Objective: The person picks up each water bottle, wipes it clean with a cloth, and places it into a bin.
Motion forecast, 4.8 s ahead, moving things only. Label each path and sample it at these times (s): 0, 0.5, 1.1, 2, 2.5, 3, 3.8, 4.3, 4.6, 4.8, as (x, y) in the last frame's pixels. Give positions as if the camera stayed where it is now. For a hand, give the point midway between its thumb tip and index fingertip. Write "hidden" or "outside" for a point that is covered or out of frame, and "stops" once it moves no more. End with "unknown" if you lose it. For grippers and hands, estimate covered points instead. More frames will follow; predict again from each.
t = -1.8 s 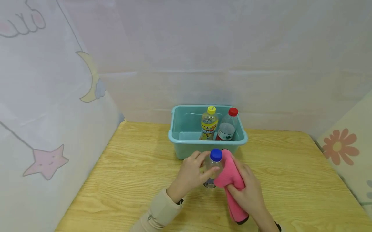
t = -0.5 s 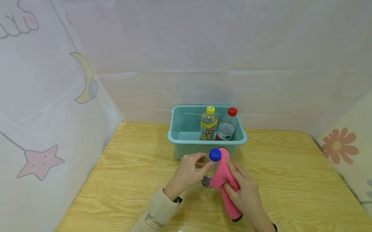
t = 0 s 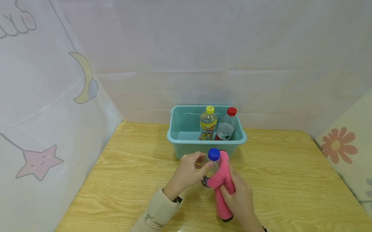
pink cleaning cloth: (223, 186) (221, 190) (220, 199) (222, 202) (226, 201) (232, 194) (232, 188) (230, 183) stops
right hand: (227, 174) (227, 179) (225, 184) (223, 186) (228, 184) (237, 181) (235, 175) (234, 170) (234, 167) (234, 165)

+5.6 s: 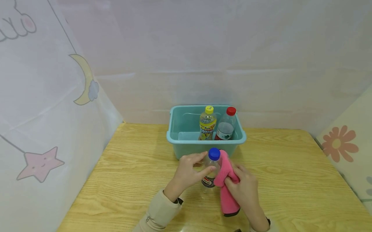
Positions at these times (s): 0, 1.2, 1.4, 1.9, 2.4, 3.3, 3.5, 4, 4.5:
pink cleaning cloth: (227, 183) (222, 196) (222, 198) (224, 199) (225, 198) (233, 188) (233, 188) (232, 188) (230, 187)
left hand: (215, 162) (215, 161) (214, 161) (214, 162) (214, 162) (214, 161) (209, 155) (211, 156) (213, 160)
right hand: (231, 170) (223, 183) (223, 185) (224, 184) (227, 181) (241, 175) (242, 175) (240, 174) (238, 174)

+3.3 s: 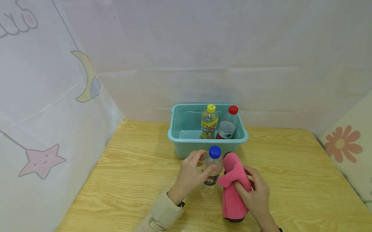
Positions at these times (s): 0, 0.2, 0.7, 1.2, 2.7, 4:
clear bottle with blue cap: (212, 169) (212, 170) (212, 170) (212, 170) (206, 164) (208, 165)
pink cleaning cloth: (234, 188) (234, 187) (233, 187) (231, 186) (219, 179) (216, 192)
right hand: (242, 175) (244, 175) (242, 174) (240, 173) (225, 165) (222, 175)

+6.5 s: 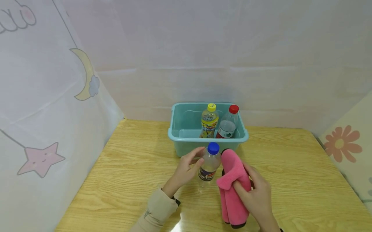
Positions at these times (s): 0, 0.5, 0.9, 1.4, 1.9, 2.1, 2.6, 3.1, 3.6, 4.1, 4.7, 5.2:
pink cleaning cloth: (233, 188) (226, 182) (221, 180) (221, 181) (218, 186) (218, 187) (217, 192) (219, 196) (222, 195) (226, 192) (229, 185) (220, 181)
right hand: (242, 171) (235, 164) (228, 163) (228, 167) (226, 172) (225, 172) (222, 175) (222, 178) (222, 177) (230, 173) (236, 167) (228, 164)

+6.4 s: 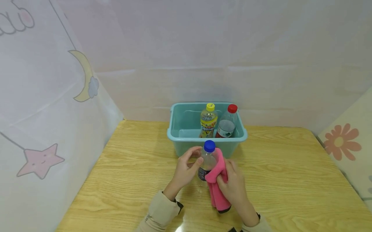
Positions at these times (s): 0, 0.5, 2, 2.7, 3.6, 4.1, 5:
pink cleaning cloth: (217, 180) (217, 191) (251, 193) stops
right hand: (224, 168) (222, 174) (255, 177) (250, 181) (253, 150) (256, 137) (248, 132)

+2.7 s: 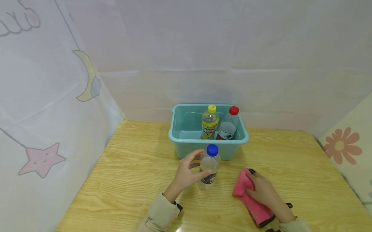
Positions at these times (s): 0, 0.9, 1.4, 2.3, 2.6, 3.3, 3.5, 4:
clear bottle with blue cap: (210, 168) (210, 167) (210, 167) (205, 161) (200, 154) (193, 124) (192, 117) (190, 102)
left hand: (211, 161) (211, 161) (211, 161) (205, 155) (200, 145) (190, 114) (189, 107) (189, 90)
right hand: (251, 183) (254, 152) (257, 139) (249, 134) stops

